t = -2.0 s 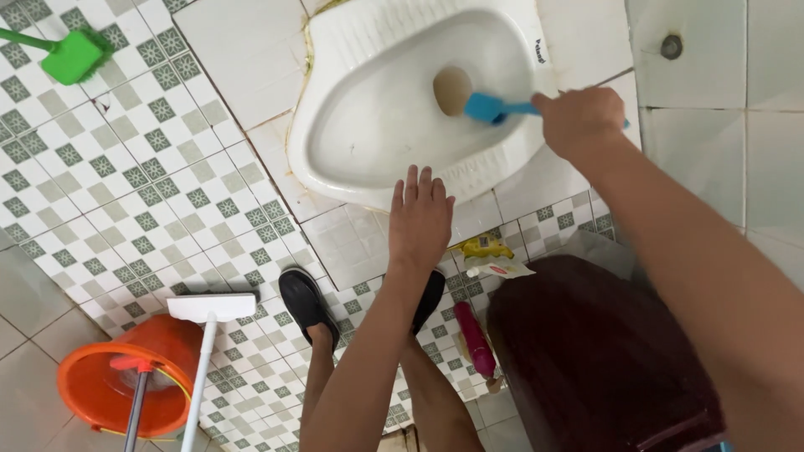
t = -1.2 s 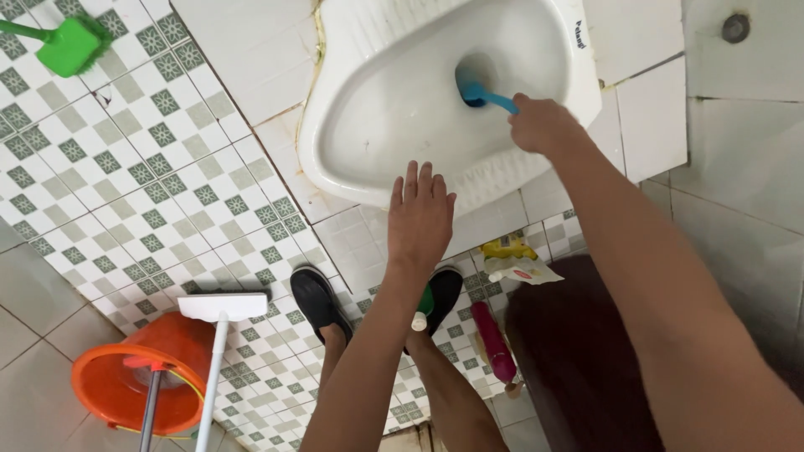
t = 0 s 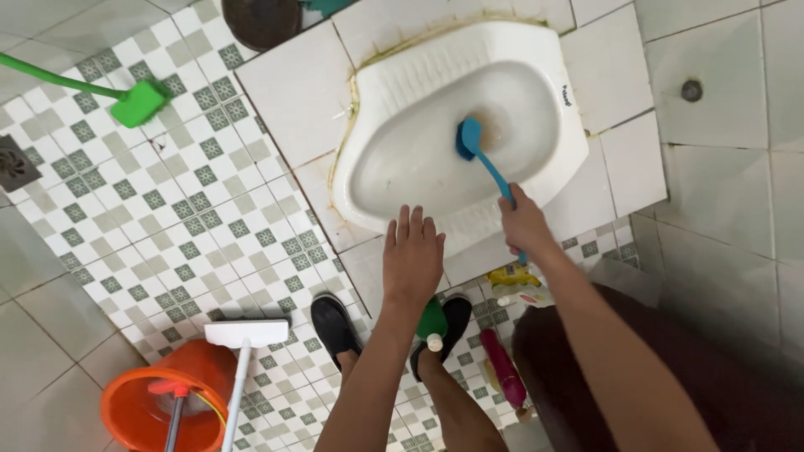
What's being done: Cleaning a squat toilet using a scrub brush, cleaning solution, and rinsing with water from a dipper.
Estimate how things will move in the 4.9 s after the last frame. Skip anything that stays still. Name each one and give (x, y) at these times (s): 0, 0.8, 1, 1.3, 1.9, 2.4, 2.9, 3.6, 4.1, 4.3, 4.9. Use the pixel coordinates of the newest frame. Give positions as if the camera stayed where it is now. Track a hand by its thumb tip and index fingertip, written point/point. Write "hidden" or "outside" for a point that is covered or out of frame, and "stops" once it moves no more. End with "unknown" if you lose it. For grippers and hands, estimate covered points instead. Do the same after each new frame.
blue scrub brush: (491, 169) (390, 215) (361, 229) (362, 238) (436, 237) (448, 246) (581, 170) (677, 142) (703, 131) (720, 102) outside
left hand: (441, 238)/(426, 221) (377, 282)/(364, 263) (349, 282)/(338, 265) (335, 278)/(324, 260) (331, 300)/(322, 279) (411, 282)/(405, 254) (459, 199)/(455, 169) (514, 177)/(509, 136) (508, 190)/(506, 148) (469, 171)/(459, 133) (361, 157)/(337, 117)
right hand: (501, 199)/(508, 185) (400, 257)/(415, 238) (363, 273)/(383, 250) (360, 276)/(380, 252) (440, 291)/(451, 258) (463, 289)/(475, 261) (569, 222)/(582, 201) (651, 168)/(657, 164) (682, 160)/(695, 151) (695, 136)/(703, 137) (486, 36)/(509, 12)

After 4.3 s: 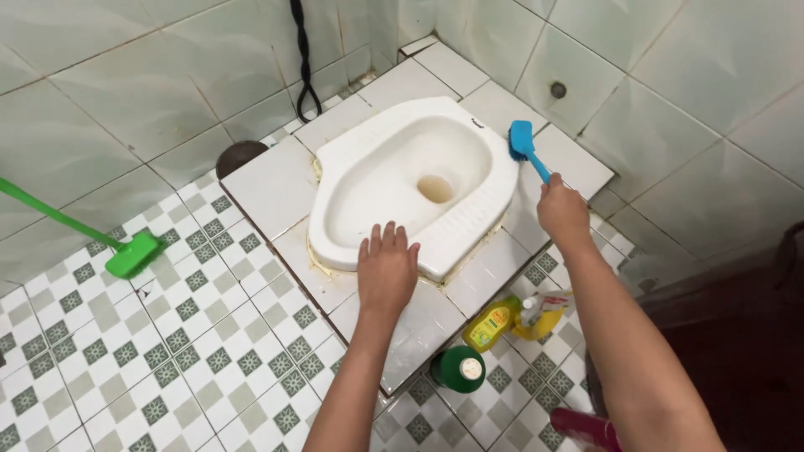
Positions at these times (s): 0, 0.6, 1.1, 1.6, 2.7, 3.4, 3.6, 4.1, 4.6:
blue scrub brush: (539, 167) (380, 166) (397, 167) (386, 175) (366, 220) (359, 244) (372, 227) (347, 233) (345, 274)
left hand: (416, 246)/(400, 229) (336, 256)/(315, 240) (342, 252)/(323, 235) (347, 249)/(329, 232) (324, 261)/(318, 240) (278, 280)/(278, 253) (277, 280)/(275, 253) (257, 277)/(259, 256) (250, 288)/(252, 273)
right hand: (544, 186)/(553, 189) (396, 191)/(404, 180) (398, 181)/(393, 185) (374, 204)/(377, 199) (373, 234)/(381, 234) (375, 263)/(379, 253) (389, 249)/(394, 239) (371, 249)/(396, 250) (362, 291)/(388, 283)

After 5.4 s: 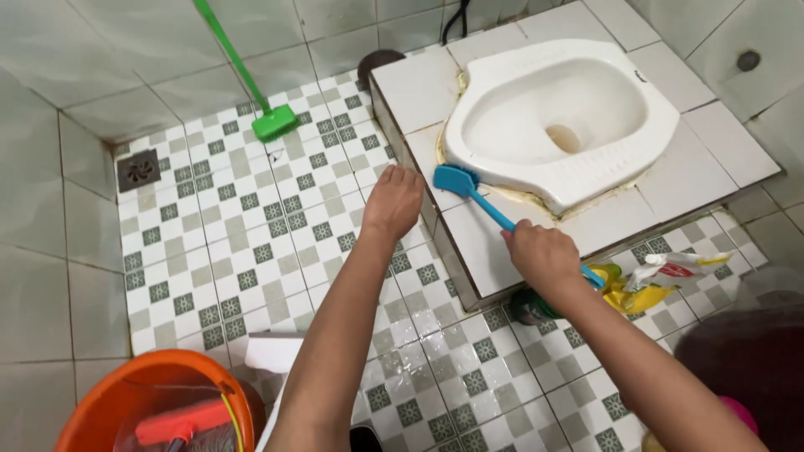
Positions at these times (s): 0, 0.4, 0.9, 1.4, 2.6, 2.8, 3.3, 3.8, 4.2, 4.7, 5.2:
blue scrub brush: (492, 212) (479, 197) (461, 180) (459, 173) (511, 208) (569, 231) (597, 232) (602, 240) (613, 252) (625, 266) (619, 263)
left hand: (411, 192)/(413, 181) (415, 192)/(416, 181) (421, 194)/(420, 185) (426, 195)/(423, 186) (439, 201)/(440, 197) (453, 207)/(454, 202) (467, 209)/(466, 203) (488, 218)/(489, 210) (504, 223)/(503, 216) (507, 222)/(506, 218) (500, 218)/(500, 211)
right hand: (501, 231)/(522, 238) (491, 217)/(513, 226) (466, 198)/(487, 207) (465, 191)/(487, 201) (529, 228)/(555, 233) (590, 255)/(621, 260) (624, 257)/(650, 259) (628, 268)/(660, 273) (637, 279)/(667, 290) (652, 298)/(682, 305) (639, 292)/(667, 297)

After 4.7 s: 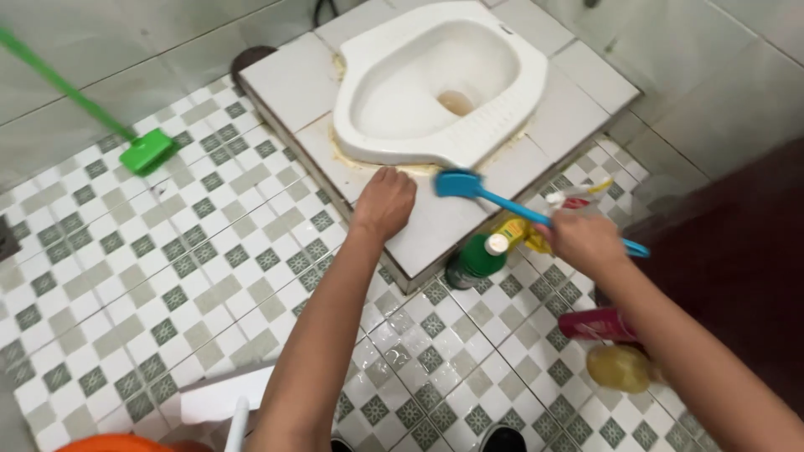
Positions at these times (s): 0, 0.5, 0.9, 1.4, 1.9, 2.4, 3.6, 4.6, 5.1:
blue scrub brush: (513, 207) (508, 206) (523, 171) (496, 173) (524, 152) (513, 163) (550, 134) (506, 141) (445, 193)
left hand: (404, 195)/(403, 192) (396, 193)/(396, 186) (413, 186)/(415, 175) (443, 190)/(446, 176) (452, 188)/(446, 163) (452, 185)/(445, 158) (433, 184)/(424, 160) (344, 175)/(340, 153) (307, 183)/(306, 155)
right hand: (539, 229)/(563, 228) (528, 226)/(551, 224) (535, 198)/(546, 214) (527, 187)/(533, 218) (530, 174)/(545, 197) (536, 177)/(546, 206) (554, 150)/(561, 180) (515, 158)/(532, 181) (468, 198)/(494, 207)

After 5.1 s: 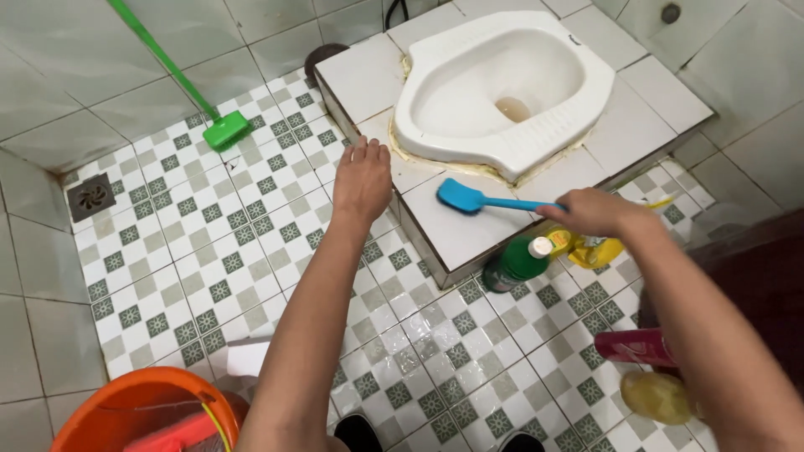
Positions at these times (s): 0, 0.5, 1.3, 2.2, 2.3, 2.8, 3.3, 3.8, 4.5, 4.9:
blue scrub brush: (509, 203) (503, 199) (469, 200) (447, 183) (489, 203) (482, 209) (533, 209) (578, 244) (597, 242) (540, 264)
left hand: (376, 173)/(380, 146) (373, 170)/(373, 148) (384, 174)/(383, 153) (382, 170)/(382, 151) (379, 172)/(378, 152) (398, 174)/(399, 155) (459, 194)/(466, 174) (489, 198)/(495, 179) (507, 207)/(512, 190) (467, 247)/(472, 225)
right hand: (532, 212)/(557, 225) (526, 207)/(555, 222) (492, 209)/(530, 228) (462, 191)/(494, 209) (514, 212)/(553, 235) (507, 218)/(545, 238) (553, 228)/(582, 253) (609, 264)/(646, 289) (608, 267)/(631, 292) (558, 284)/(572, 319)

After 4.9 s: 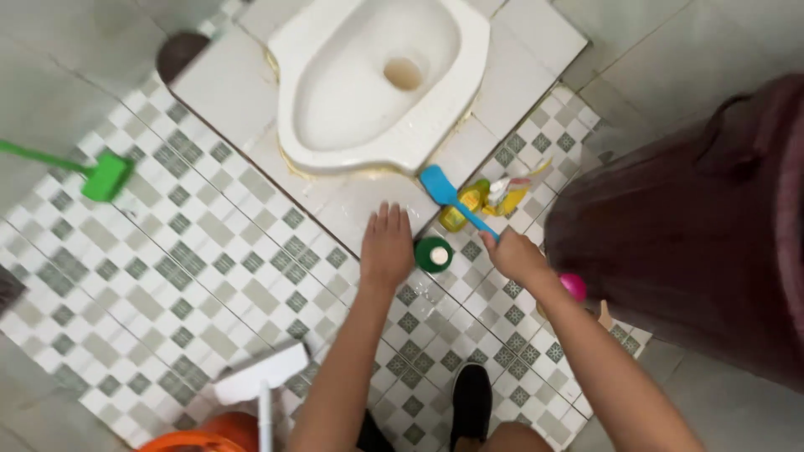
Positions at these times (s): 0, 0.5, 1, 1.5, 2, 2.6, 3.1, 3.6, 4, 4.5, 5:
blue scrub brush: (467, 213) (457, 185) (495, 130) (549, 104) (555, 120) (537, 66) (492, 5) outside outside outside outside
left hand: (403, 235)/(400, 210) (414, 211)/(409, 186) (485, 126)/(481, 105) (514, 111)/(507, 96) (522, 105)/(513, 87) (451, 90)/(440, 76) (348, 35)/(335, 22) (285, 51)/(276, 43) (266, 14)/(259, 2) outside outside
right hand: (484, 232)/(502, 250) (460, 198)/(460, 237) (503, 151)/(500, 171) (546, 122)/(536, 153) (557, 132)/(552, 164) (547, 78)/(559, 106) (499, 10)/(524, 45) outside/(425, 11) outside/(387, 1) outside/(431, 7) outside/(476, 30)

